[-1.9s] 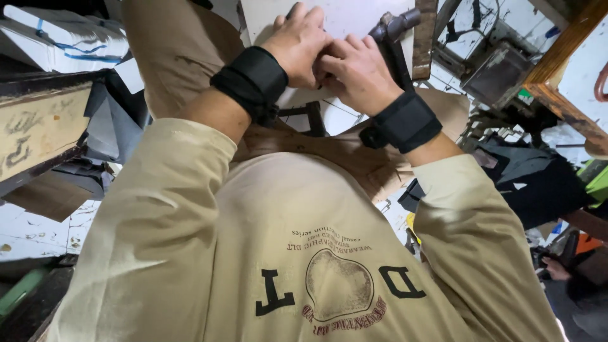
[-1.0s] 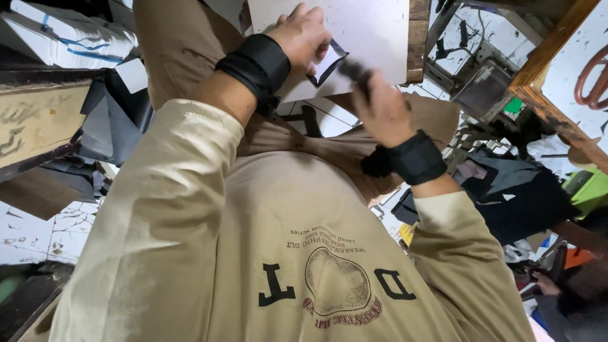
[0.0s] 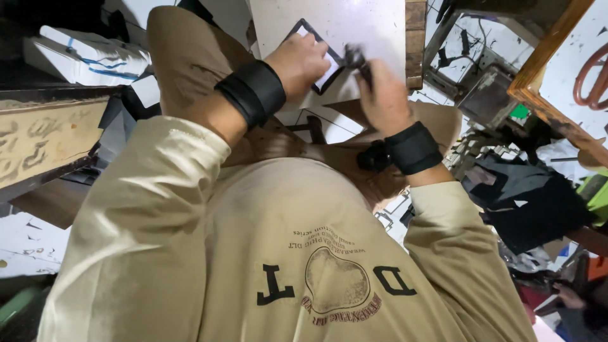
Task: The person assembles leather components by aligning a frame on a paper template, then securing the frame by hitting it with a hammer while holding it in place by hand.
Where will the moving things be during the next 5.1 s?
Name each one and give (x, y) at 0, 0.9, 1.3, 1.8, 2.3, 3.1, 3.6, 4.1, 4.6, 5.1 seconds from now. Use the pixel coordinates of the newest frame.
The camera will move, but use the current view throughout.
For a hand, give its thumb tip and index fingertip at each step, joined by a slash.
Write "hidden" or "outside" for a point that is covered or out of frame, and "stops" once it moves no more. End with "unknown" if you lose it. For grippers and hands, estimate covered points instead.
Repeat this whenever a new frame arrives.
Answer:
ball-peen hammer: (363, 70) hidden hidden (389, 63) stops
black leather wallet panel with white backing: (317, 57) (367, 55) (370, 60) (367, 58) (320, 51) stops
left hand: (306, 79)/(316, 77) (337, 48)/(346, 27) (338, 46)/outside (336, 25)/outside (313, 74)/(319, 71) (310, 78)/(316, 65) (315, 82)/(315, 65) (311, 76)/(314, 67) (315, 77)/(323, 81) (313, 79)/(324, 81)
right hand: (358, 76)/(367, 69) (386, 49)/(372, 47) (392, 50)/(377, 43) (391, 47)/(376, 43) (332, 96)/(331, 78) (326, 92)/(328, 88) (322, 89)/(331, 88) (323, 91)/(329, 88) (329, 93)/(329, 84) (331, 92)/(330, 87)

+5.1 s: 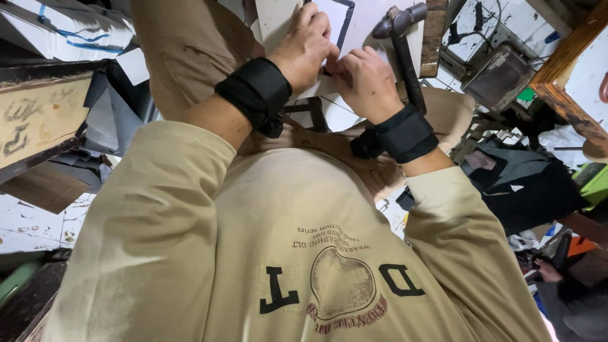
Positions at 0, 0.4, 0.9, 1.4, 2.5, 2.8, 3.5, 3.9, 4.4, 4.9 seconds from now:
ball-peen hammer: (404, 52) (404, 52) (404, 52) (404, 52) (404, 52) (404, 52) (404, 52) (404, 52) (399, 37) (353, 87)
left hand: (319, 61)/(332, 65) (313, 56)/(326, 47) (315, 60)/(319, 60) (315, 57)/(321, 58) (318, 63)/(327, 17) (318, 59)/(328, 21) (318, 59)/(326, 23) (320, 56)/(331, 21) (314, 63)/(329, 14) (312, 48)/(327, 8)
right hand: (339, 78)/(339, 73) (329, 78)/(332, 70) (333, 80)/(331, 74) (334, 78)/(334, 72) (333, 82)/(330, 77) (330, 78)/(334, 77) (335, 80)/(328, 77) (336, 78)/(329, 72) (378, 49)/(404, 18) (349, 98)/(358, 82)

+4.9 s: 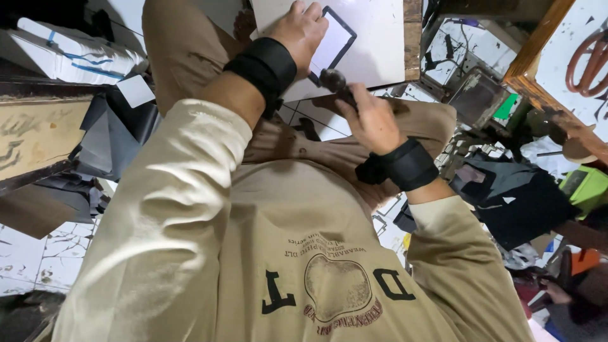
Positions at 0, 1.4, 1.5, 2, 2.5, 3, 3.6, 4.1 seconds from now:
ball-peen hammer: (344, 92) (386, 68) (388, 68) (394, 32) (391, 36) (377, 54) (367, 71) (356, 82)
black leather wallet panel with white backing: (328, 45) (340, 41) (357, 29) (343, 46) (342, 47) (341, 45) (346, 35) (352, 43)
left hand: (305, 62)/(317, 26) (341, 28)/(343, 18) (347, 30)/(344, 29) (327, 57)/(334, 53) (332, 58)/(336, 52) (335, 52)/(328, 51) (339, 44)/(333, 42) (345, 40)/(346, 37)
right hand: (341, 103)/(348, 88) (376, 76)/(384, 73) (378, 75)/(386, 71) (394, 44)/(397, 23) (391, 47)/(395, 28) (378, 64)/(381, 43) (369, 78)/(372, 58) (360, 93)/(363, 73)

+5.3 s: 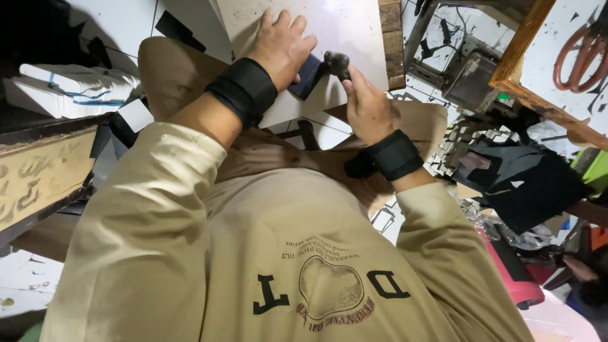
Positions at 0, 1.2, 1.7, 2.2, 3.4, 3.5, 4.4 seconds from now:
ball-peen hammer: (343, 74) (336, 89) (357, 34) (349, 37) (339, 82) (333, 86) (304, 89)
black leather wallet panel with white backing: (302, 72) (291, 73) (310, 57) (311, 60) (312, 51) (311, 49) (301, 51)
left hand: (295, 72)/(306, 44) (296, 55)/(289, 39) (297, 72)/(301, 53) (301, 73)/(308, 52) (301, 63)/(309, 34) (299, 66)/(308, 37) (292, 9)/(280, 10)
right hand: (345, 84)/(349, 65) (339, 97)/(341, 80) (359, 44)/(362, 23) (353, 47)/(354, 29) (344, 88)/(344, 69) (338, 93)/(337, 76) (310, 95)/(306, 76)

